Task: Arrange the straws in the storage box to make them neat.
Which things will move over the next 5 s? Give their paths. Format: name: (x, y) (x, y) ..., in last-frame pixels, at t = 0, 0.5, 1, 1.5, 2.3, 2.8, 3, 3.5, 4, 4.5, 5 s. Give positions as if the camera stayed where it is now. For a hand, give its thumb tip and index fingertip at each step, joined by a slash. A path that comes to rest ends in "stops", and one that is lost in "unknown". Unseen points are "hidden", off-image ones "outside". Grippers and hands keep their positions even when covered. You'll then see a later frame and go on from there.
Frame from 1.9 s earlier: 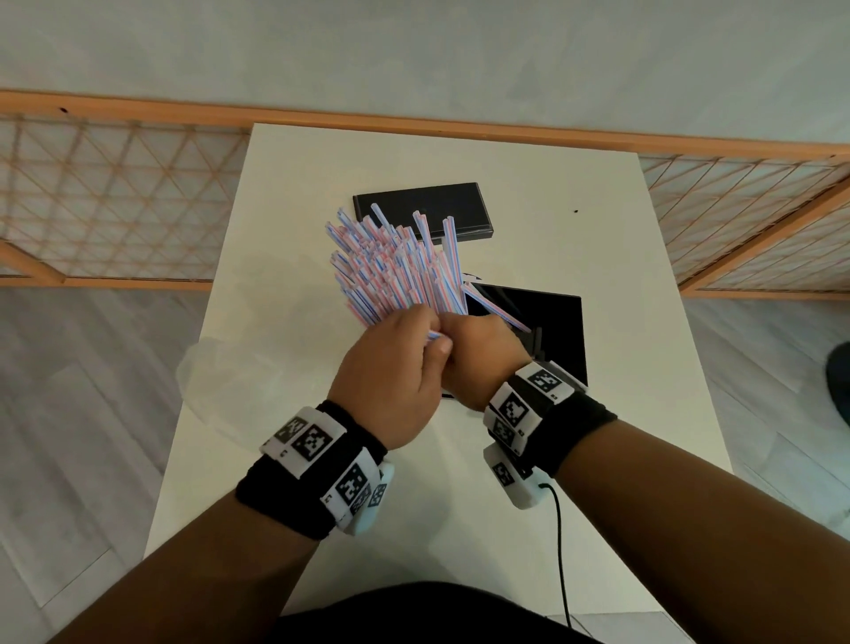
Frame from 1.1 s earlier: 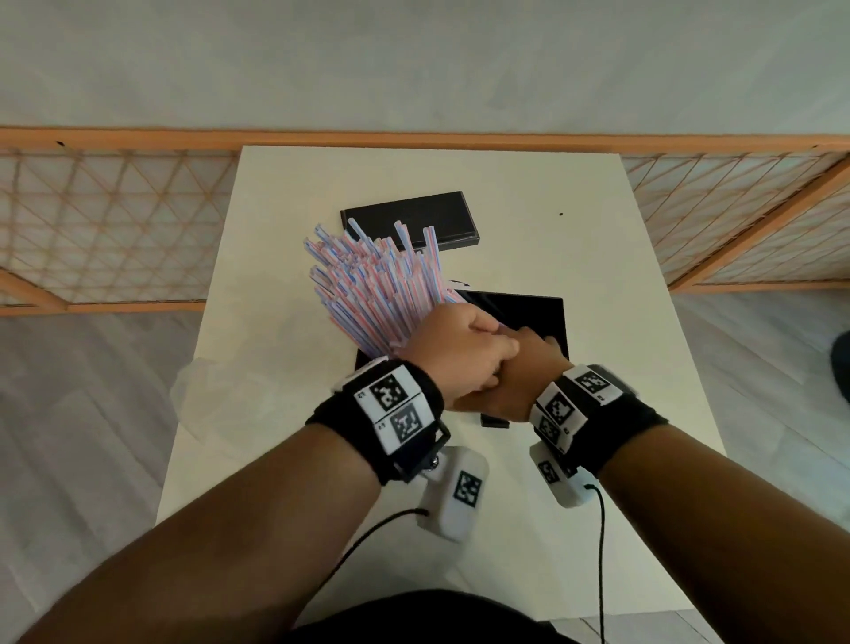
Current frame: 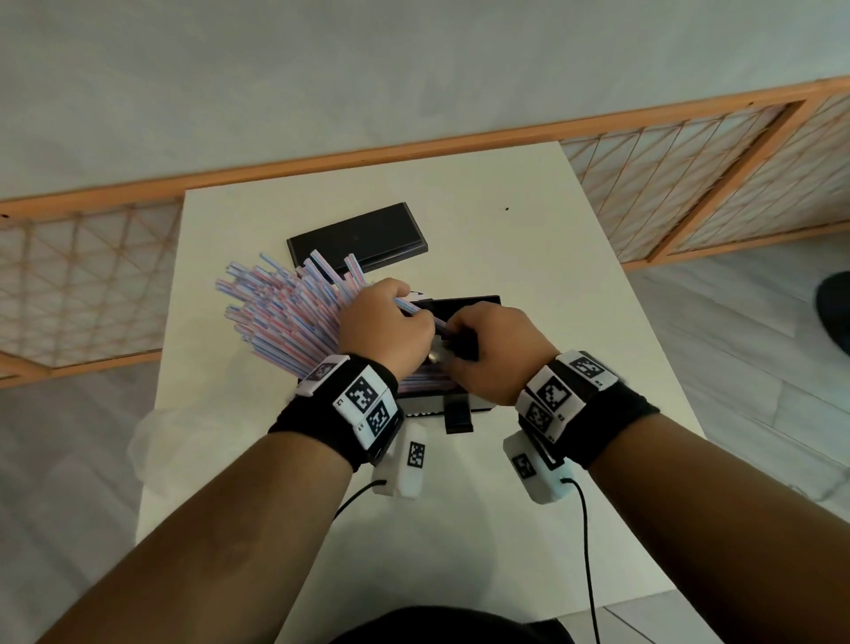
bundle of pink and blue striped straws: (305, 316) (354, 329) (322, 325) (320, 326) (315, 326) (319, 327) (318, 322) (322, 320) (312, 296) (309, 318) (319, 328)
left hand: (417, 308)/(410, 286) (357, 295)/(346, 273) (263, 303)/(255, 307) (217, 278)/(248, 293) (268, 273)/(293, 274) (262, 285)/(286, 281) (281, 279)/(294, 276) (285, 285)/(300, 279) (329, 295)/(324, 274) (269, 294)/(278, 283) (236, 279)/(276, 279)
right hand: (442, 362)/(447, 341) (384, 351)/(417, 360) (371, 378)/(415, 379) (371, 353)/(389, 352) (356, 355)/(367, 318) (412, 282)/(389, 275) (391, 346)/(380, 362) (390, 358)/(382, 358) (316, 374)/(350, 320) (337, 363)/(363, 291) (393, 373)/(423, 369)

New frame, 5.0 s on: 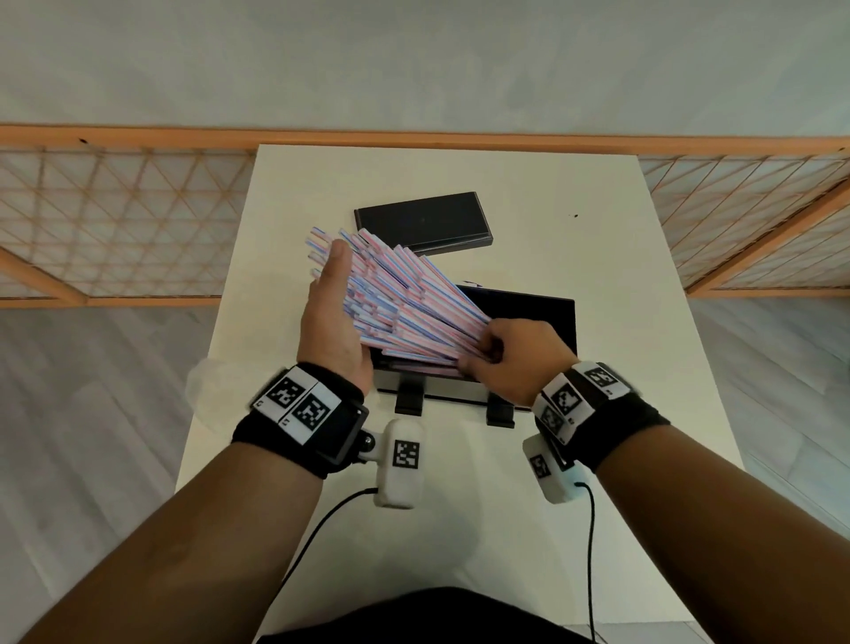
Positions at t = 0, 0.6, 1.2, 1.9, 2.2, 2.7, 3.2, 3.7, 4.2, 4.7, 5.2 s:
left hand: (344, 241)/(368, 247) (360, 265)/(373, 304) (360, 264)/(363, 300) (364, 268)/(348, 299) (359, 270)/(325, 300) (403, 314)/(379, 307) (392, 319)/(358, 308) (381, 280)/(365, 288) (398, 275)/(346, 274) (390, 308)/(370, 316) (405, 315)/(373, 311)
right hand: (460, 359)/(490, 360) (446, 358)/(458, 357) (401, 394)/(409, 348) (406, 371)/(403, 334) (377, 385)/(418, 326) (450, 360)/(470, 341) (464, 363)/(472, 335) (429, 359)/(438, 336) (404, 359)/(418, 344) (443, 365)/(472, 356) (462, 358)/(483, 325)

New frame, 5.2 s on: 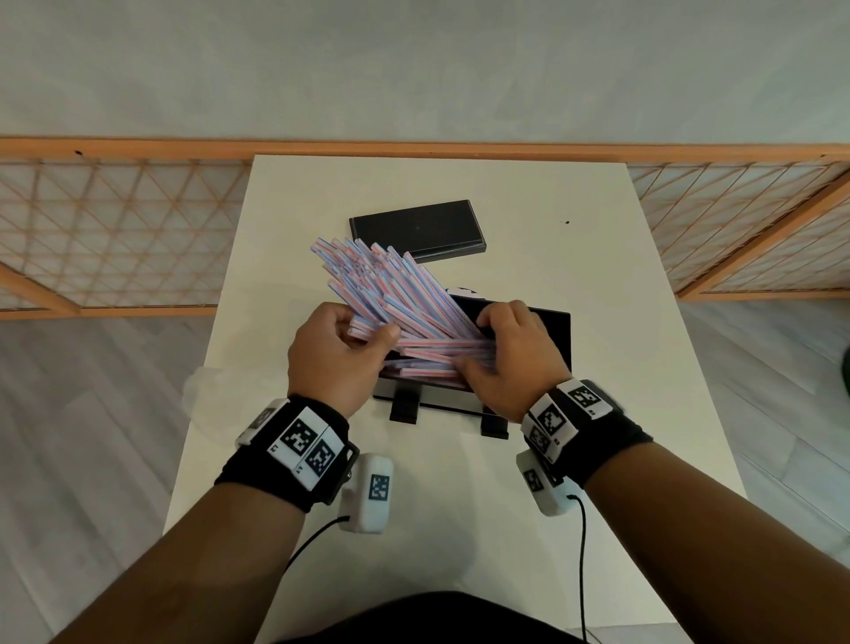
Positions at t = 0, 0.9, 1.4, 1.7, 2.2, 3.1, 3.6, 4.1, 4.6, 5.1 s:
left hand: (401, 321)/(369, 318) (367, 306)/(359, 325) (387, 318)/(391, 337) (385, 346)/(392, 323) (398, 329)/(393, 343) (423, 307)/(423, 312) (385, 270)/(369, 285) (432, 330)/(416, 345) (375, 342)/(353, 333) (357, 331)/(334, 346)
right hand: (458, 363)/(478, 331) (451, 364)/(458, 383) (449, 360)/(446, 369) (460, 364)/(447, 354) (448, 363)/(439, 351) (437, 345)/(436, 334) (399, 345)/(419, 344) (402, 377)/(427, 354) (455, 338)/(487, 344) (477, 343)/(479, 337)

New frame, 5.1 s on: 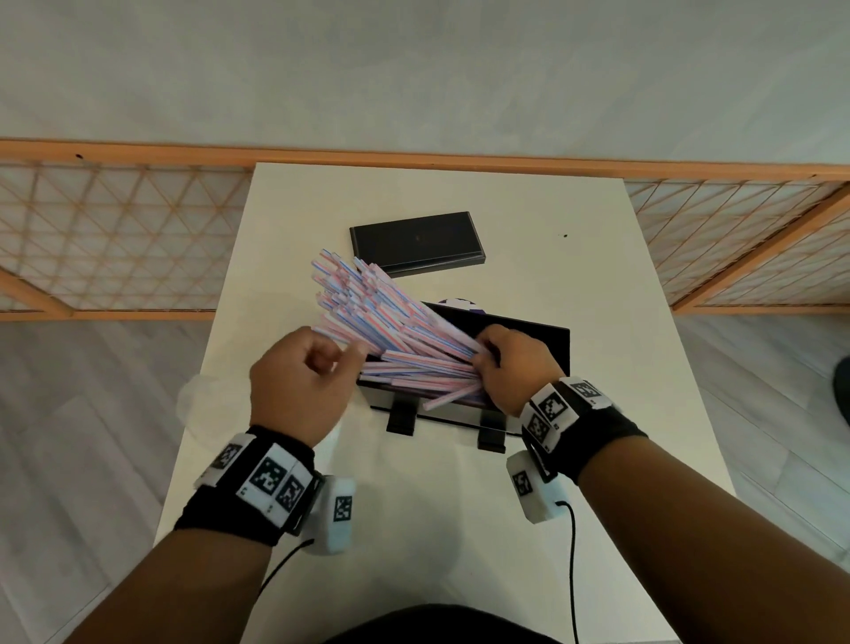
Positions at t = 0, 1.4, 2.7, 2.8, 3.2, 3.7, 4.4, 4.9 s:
bundle of pink and blue striped straws: (398, 325) (405, 326) (396, 327) (397, 324) (402, 321) (402, 327) (404, 304) (415, 295)
left hand: (357, 342)/(334, 357) (326, 282)/(319, 291) (361, 340)/(343, 344) (353, 331)/(341, 338) (378, 227)/(364, 250) (313, 273)/(256, 290) (430, 320)/(410, 288) (446, 314)/(424, 263)
right hand: (477, 355)/(478, 349) (440, 376)/(455, 336) (435, 371)/(453, 356) (437, 377)/(453, 357) (419, 325)/(430, 296) (459, 375)/(485, 357) (432, 357)/(455, 349) (463, 349)/(457, 311)

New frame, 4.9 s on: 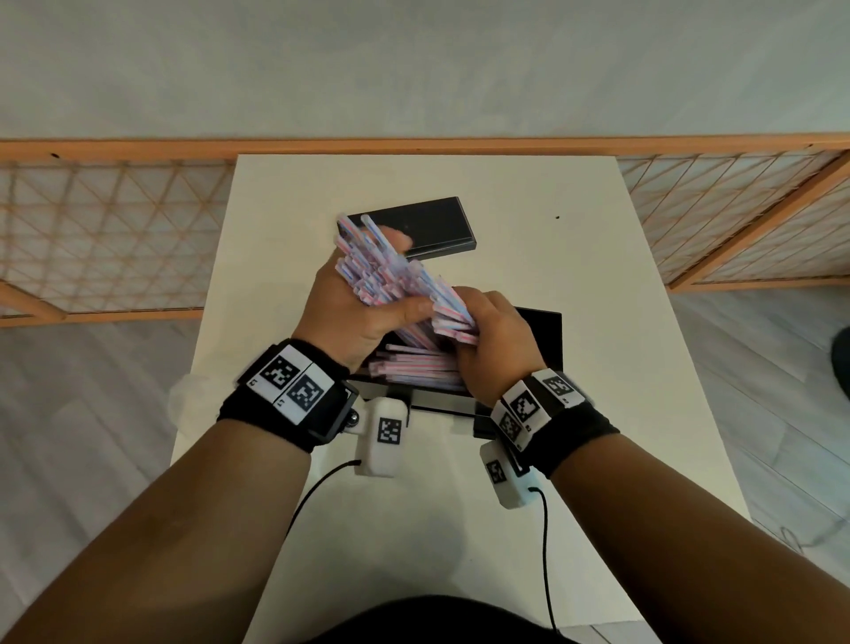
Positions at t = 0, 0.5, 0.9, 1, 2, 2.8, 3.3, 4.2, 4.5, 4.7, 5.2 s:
bundle of pink and blue striped straws: (401, 285) (394, 317) (392, 318) (391, 319) (395, 313) (402, 310) (396, 313) (396, 314) (398, 315) (399, 322) (396, 326)
left hand: (431, 304)/(408, 252) (360, 290)/(359, 281) (379, 297)/(367, 287) (376, 296)/(369, 288) (390, 372)/(332, 344) (428, 417)/(400, 356) (427, 405)/(432, 358) (434, 417)/(426, 362) (413, 376)/(401, 362) (391, 343)/(331, 333) (391, 352)/(386, 345)
right hand: (453, 338)/(446, 300) (447, 376)/(461, 370) (449, 372)/(456, 353) (440, 372)/(451, 340) (416, 394)/(448, 341) (443, 409)/(460, 362) (441, 406)/(469, 362) (443, 409)/(466, 360) (446, 406)/(467, 373) (448, 405)/(459, 361) (446, 408)/(461, 361)

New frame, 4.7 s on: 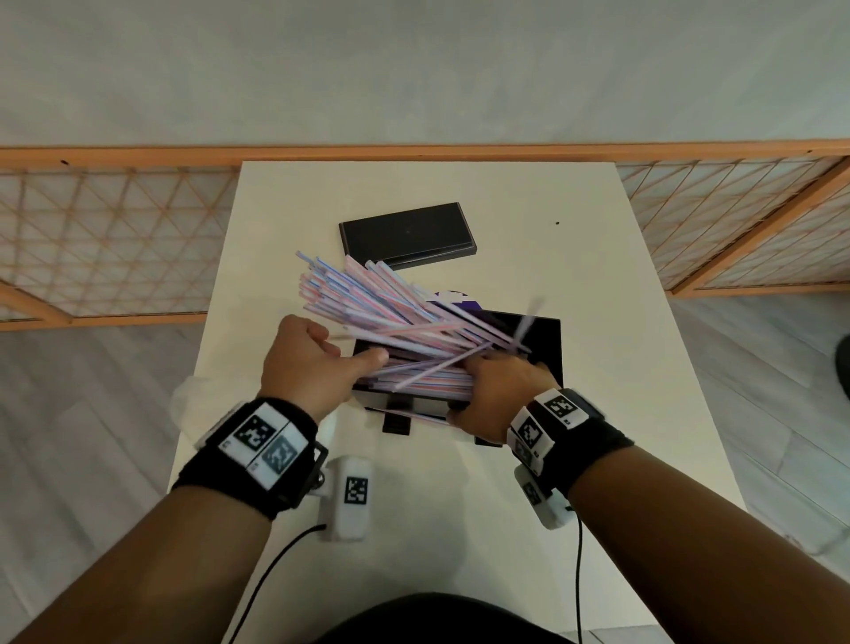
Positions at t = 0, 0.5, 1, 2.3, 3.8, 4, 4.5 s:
bundle of pink and blue striped straws: (398, 325) (396, 329) (394, 326) (396, 298) (403, 323) (400, 323) (401, 331)
left hand: (391, 345)/(331, 336) (391, 354)/(386, 348) (364, 345)/(359, 345) (367, 253)/(354, 264) (431, 328)/(416, 326) (429, 355)/(402, 282) (327, 292)/(327, 300)
right hand: (447, 407)/(459, 364) (445, 410)/(461, 364) (422, 406)/(453, 370) (350, 324)/(381, 300) (418, 341)/(439, 351) (418, 344)/(447, 360) (391, 390)/(432, 377)

